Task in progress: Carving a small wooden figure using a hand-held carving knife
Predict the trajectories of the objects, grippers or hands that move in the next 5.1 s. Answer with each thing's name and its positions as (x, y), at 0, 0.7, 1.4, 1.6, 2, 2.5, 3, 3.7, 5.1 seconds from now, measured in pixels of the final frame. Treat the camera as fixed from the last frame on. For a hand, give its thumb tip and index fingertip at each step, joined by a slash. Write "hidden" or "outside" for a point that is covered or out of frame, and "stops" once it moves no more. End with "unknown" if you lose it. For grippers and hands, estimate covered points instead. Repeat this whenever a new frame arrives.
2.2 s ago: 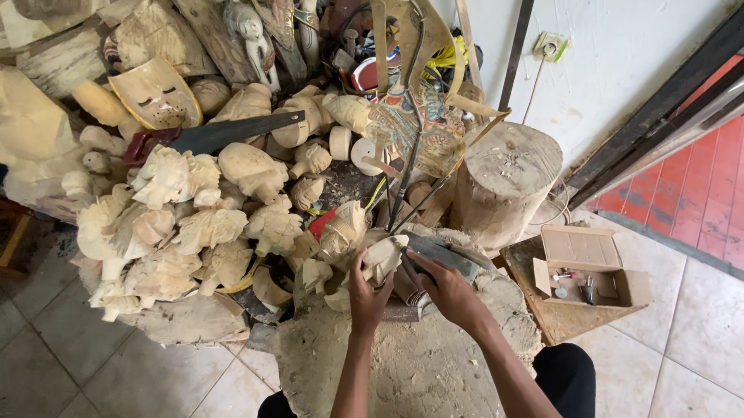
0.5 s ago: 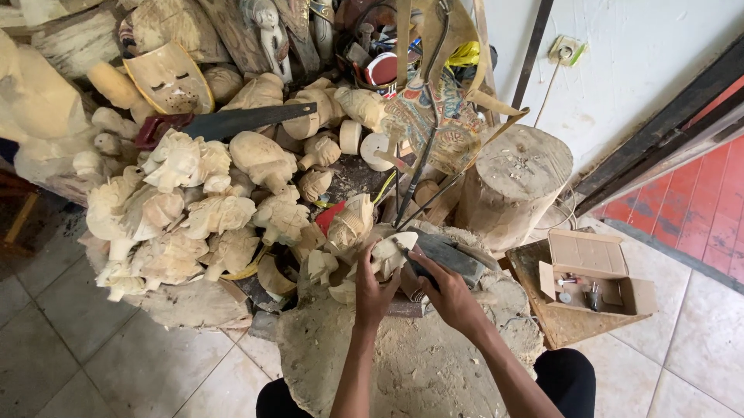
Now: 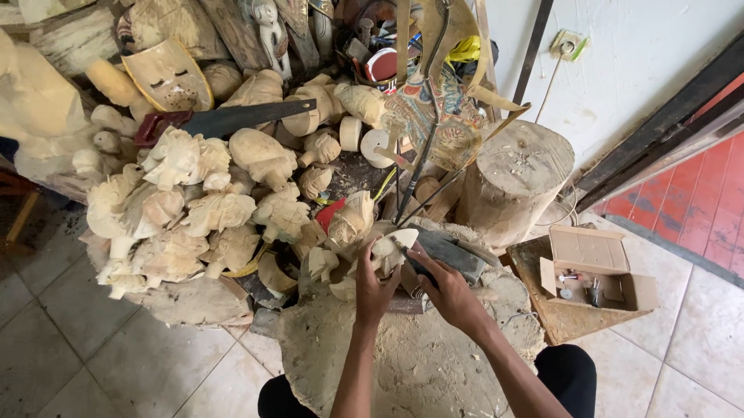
dark-handled carving knife: (415, 264) (416, 257) (430, 250) (431, 251) (425, 254) (423, 256) (418, 258) (412, 265) (434, 243)
right hand: (419, 281)/(405, 256) (423, 271)/(406, 246) (435, 262)/(419, 239) (435, 263)/(421, 239) (429, 269)/(414, 244) (426, 270)/(411, 243) (423, 270)/(407, 247) (418, 281)/(401, 256) (433, 259)/(422, 235)

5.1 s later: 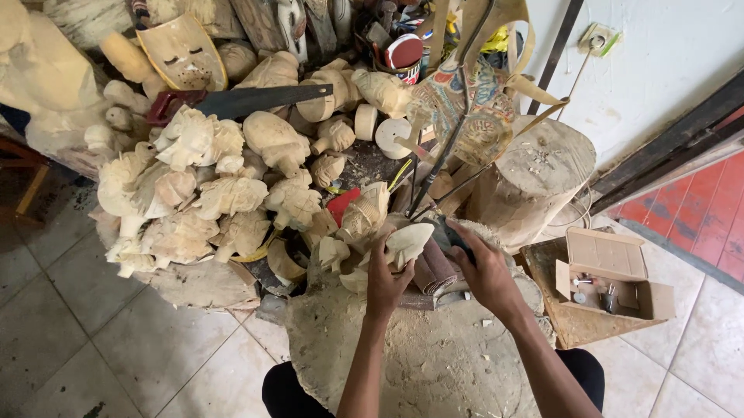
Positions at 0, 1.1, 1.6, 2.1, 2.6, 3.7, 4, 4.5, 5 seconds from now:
dark-handled carving knife: (455, 238) (440, 250) (439, 250) (432, 255) (435, 250) (444, 252) (447, 254) (443, 252) (434, 260)
right hand: (452, 254)/(443, 229) (444, 265)/(428, 238) (446, 266)/(430, 236) (436, 270)/(421, 243) (440, 265)/(425, 236) (444, 270)/(433, 243) (449, 275)/(436, 244) (447, 270)/(438, 242) (435, 273)/(422, 243)

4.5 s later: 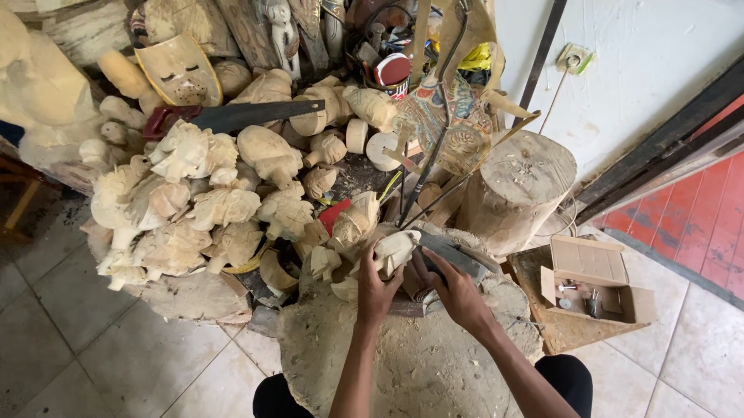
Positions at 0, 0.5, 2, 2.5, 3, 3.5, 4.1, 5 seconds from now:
dark-handled carving knife: (428, 260) (418, 267) (409, 267) (421, 263) (436, 253) (428, 260) (429, 261) (424, 265)
left hand: (402, 266)/(375, 239) (402, 267)/(376, 238) (402, 268)/(376, 240) (401, 269)/(376, 243) (387, 264)/(399, 249) (406, 275)/(391, 257) (399, 263)/(380, 242) (400, 265)/(386, 243)
right hand: (431, 277)/(423, 250) (421, 280)/(407, 251) (415, 285)/(399, 257) (426, 276)/(411, 251) (436, 270)/(426, 244) (432, 277)/(418, 253) (434, 277)/(420, 255) (428, 283)/(415, 259)

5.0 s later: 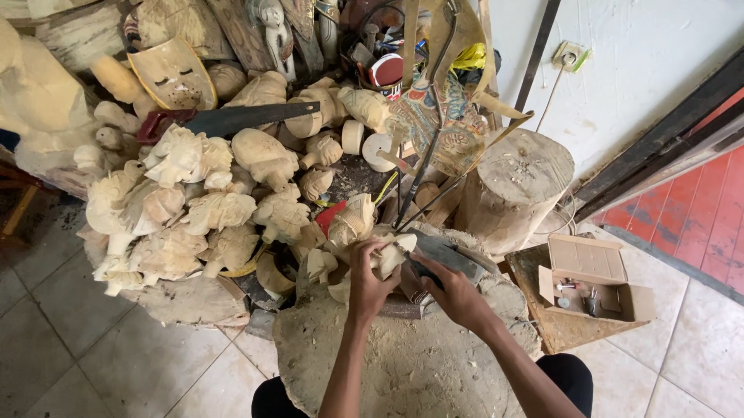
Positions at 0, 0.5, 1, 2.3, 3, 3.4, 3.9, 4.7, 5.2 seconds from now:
dark-handled carving knife: (421, 268) (423, 272) (424, 274) (431, 269) (433, 264) (434, 263) (435, 262) stops
right hand: (425, 286)/(412, 262) (426, 287)/(413, 263) (424, 291)/(413, 267) (433, 282)/(422, 258) (437, 281)/(428, 255) (438, 280)/(429, 254) (438, 282)/(430, 256) (438, 275)/(423, 253) (436, 268)/(418, 247)

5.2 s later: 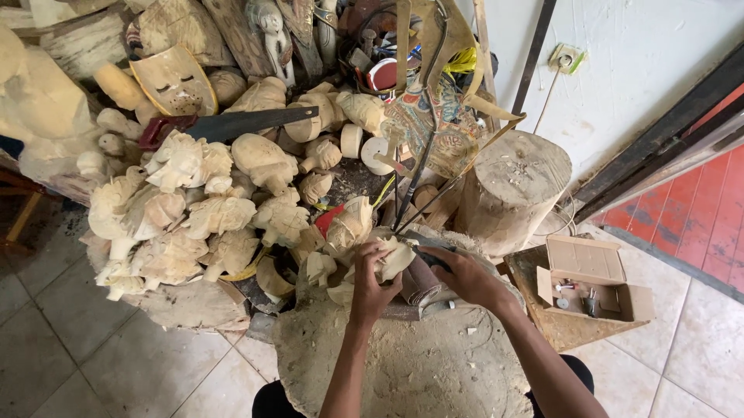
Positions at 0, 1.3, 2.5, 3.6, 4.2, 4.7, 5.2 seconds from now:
dark-handled carving knife: (429, 258) (412, 274) (412, 281) (420, 275) (423, 273) (428, 271) (417, 286)
left hand: (399, 273)/(388, 253) (401, 274)/(374, 245) stops
right hand: (432, 268)/(415, 248) (417, 293)/(404, 271) (415, 297)/(402, 272) (426, 291)/(409, 265) (426, 287)/(413, 262) (427, 282)/(422, 257) (418, 296)/(409, 272)

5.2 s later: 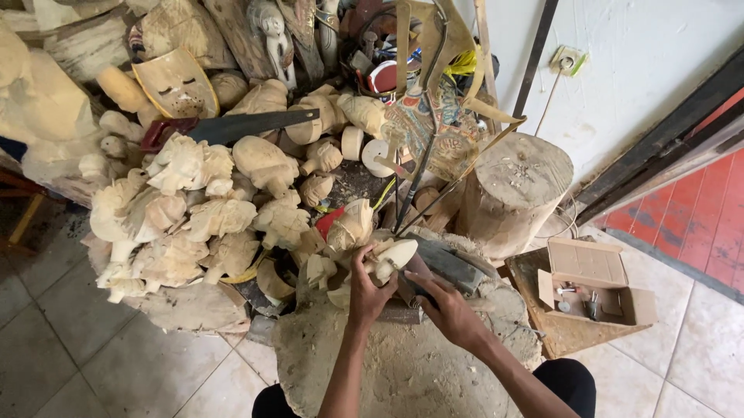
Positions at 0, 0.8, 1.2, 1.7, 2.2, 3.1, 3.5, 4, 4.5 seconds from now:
dark-handled carving knife: (416, 288) (417, 283) (418, 276) (416, 282) (412, 287) (425, 271) stops
right hand: (418, 298)/(408, 274) (418, 298)/(407, 270) (421, 289)/(407, 265) (420, 293)/(404, 271) (417, 298)/(400, 275) (428, 286)/(414, 261) (430, 283)/(419, 258) stops

